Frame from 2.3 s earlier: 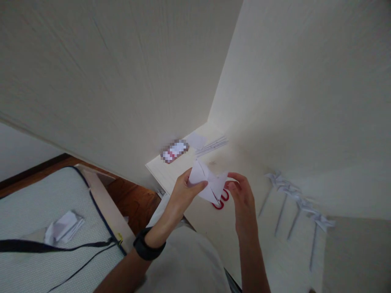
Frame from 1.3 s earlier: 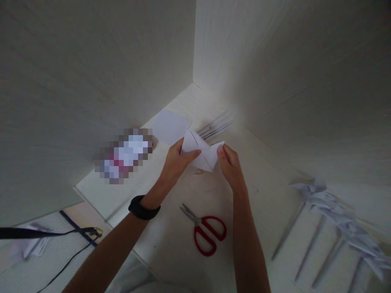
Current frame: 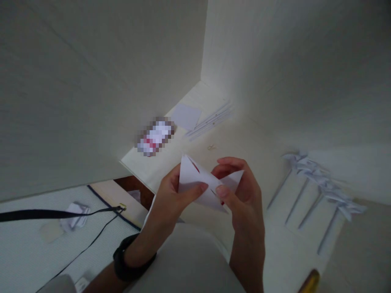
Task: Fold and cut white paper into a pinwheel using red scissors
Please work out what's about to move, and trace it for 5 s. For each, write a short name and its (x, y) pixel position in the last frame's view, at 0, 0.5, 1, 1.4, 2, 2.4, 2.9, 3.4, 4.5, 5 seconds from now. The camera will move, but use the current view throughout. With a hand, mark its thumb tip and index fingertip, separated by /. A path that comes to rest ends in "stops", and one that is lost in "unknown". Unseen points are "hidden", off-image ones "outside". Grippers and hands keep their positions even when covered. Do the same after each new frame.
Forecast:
white paper square with diagonal cuts: (206, 184) (154, 268) outside hidden hidden hidden hidden hidden (157, 261) (171, 192)
left hand: (209, 183)/(203, 171) (156, 268)/(151, 223) outside unknown
right hand: (214, 184)/(220, 164) (167, 252)/(171, 243) unknown

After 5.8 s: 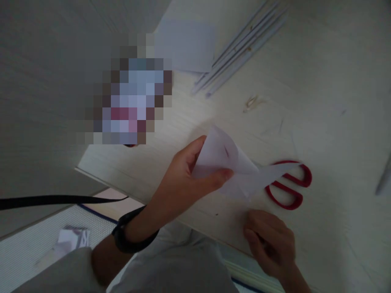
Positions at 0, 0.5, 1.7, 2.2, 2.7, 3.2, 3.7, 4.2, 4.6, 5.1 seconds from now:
white paper square with diagonal cuts: (233, 168) (222, 218) (227, 217) (231, 195) (244, 212) (266, 243) (240, 211) (261, 225) (232, 219) (230, 224)
left hand: (231, 172)/(226, 156) (222, 220)/(220, 206) (226, 222)/(222, 201) (231, 197)/(228, 172) unknown
right hand: (250, 229)/(252, 248) (234, 245)/(228, 235) (221, 239)/(254, 220) (225, 235)/(254, 221) (225, 232)/(254, 220) outside/(338, 283) (308, 252)/(278, 212) (284, 261)/(284, 263) (248, 239)/(248, 245) (242, 247)/(235, 251)

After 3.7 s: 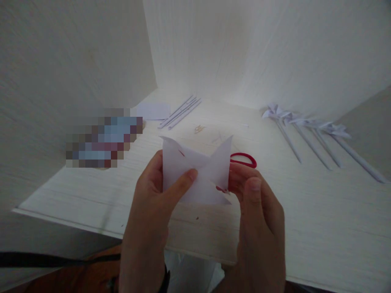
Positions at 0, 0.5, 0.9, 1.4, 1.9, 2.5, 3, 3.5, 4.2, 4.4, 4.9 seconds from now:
white paper square with diagonal cuts: (197, 173) (220, 185) (205, 204) (205, 213) (202, 212) (203, 211) (203, 208) (204, 209) (204, 215) stops
small bunch of gold pins: (199, 129) (199, 129) (199, 129) (199, 129) (199, 129) (199, 129) (199, 129) (187, 151) (199, 165) (203, 170) (214, 184)
left hand: (196, 168)/(188, 153) (225, 186)/(218, 175) (207, 197)/(205, 181) (206, 209)/(203, 189) (204, 210)/(202, 189) (204, 206)/(200, 186) (205, 204)/(198, 184) (204, 206)/(200, 189) (205, 213)/(202, 196) (204, 213)/(203, 198) (204, 212)/(204, 195)
right hand: (246, 176)/(226, 169) (263, 226)/(257, 219) (231, 229)/(226, 223) (228, 240)/(220, 246) (218, 240)/(215, 244) (236, 240)/(233, 238) (204, 131)/(198, 121) (185, 155)/(180, 155) (215, 189)/(203, 187) (220, 186)/(206, 182) (213, 216)/(219, 205)

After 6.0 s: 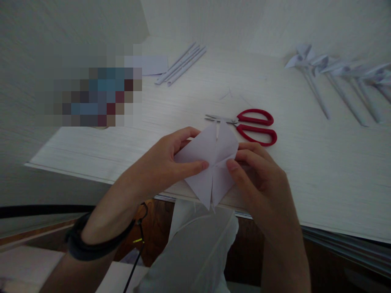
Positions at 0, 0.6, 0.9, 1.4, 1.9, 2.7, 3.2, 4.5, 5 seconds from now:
left hand: (209, 163)/(211, 145) (212, 163)/(211, 147) (211, 164)/(210, 148) (210, 165)/(211, 149) (206, 156)/(210, 136) (206, 157)/(209, 136) (207, 158)/(206, 140) (208, 163)/(207, 146) (207, 165)/(208, 147)
right hand: (226, 160)/(222, 165) (225, 159)/(222, 165) (224, 159)/(222, 165) (222, 160)/(220, 167) (230, 176)/(250, 132) (216, 193)/(225, 138) (213, 200)/(227, 138) (217, 170)/(213, 161) (216, 167)/(215, 168)

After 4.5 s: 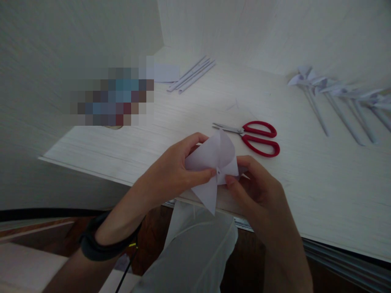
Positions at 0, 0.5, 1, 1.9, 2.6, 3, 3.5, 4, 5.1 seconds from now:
left hand: (216, 170)/(216, 154) (215, 171)/(217, 154) (218, 174)/(218, 154) (220, 177)/(220, 155) (220, 176)/(218, 152) (220, 175)/(218, 153) (220, 177)/(215, 149) (217, 176)/(218, 150) (223, 177)/(220, 150)
right hand: (225, 177)/(221, 168) (223, 174)/(223, 175) (220, 173)/(222, 177) (220, 175)/(223, 179) (221, 178)/(223, 180) stops

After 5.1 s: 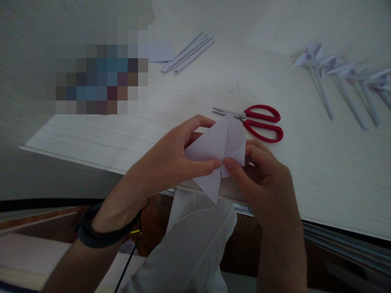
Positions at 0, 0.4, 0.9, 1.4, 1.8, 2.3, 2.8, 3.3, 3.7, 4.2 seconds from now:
white paper square with diagonal cuts: (220, 156) (220, 155) (221, 157) (231, 149) (238, 144) (238, 145) (235, 146) (234, 148) stops
left hand: (224, 163)/(221, 134) (223, 160)/(222, 135) (224, 161)/(221, 134) (203, 121)/(214, 124) (216, 140)/(216, 127) (230, 161)/(224, 134) (232, 169)/(232, 136) (236, 168)/(231, 130) (236, 167)/(232, 131) (242, 177)/(231, 118)
right hand: (224, 160)/(227, 167) (225, 161)/(227, 163) (226, 161)/(227, 165) (239, 151)/(238, 152) (246, 149)/(243, 149) (242, 151)/(240, 154) (237, 154)/(237, 156) (237, 157)/(237, 158) (236, 163)/(238, 164) (237, 157)/(238, 163)

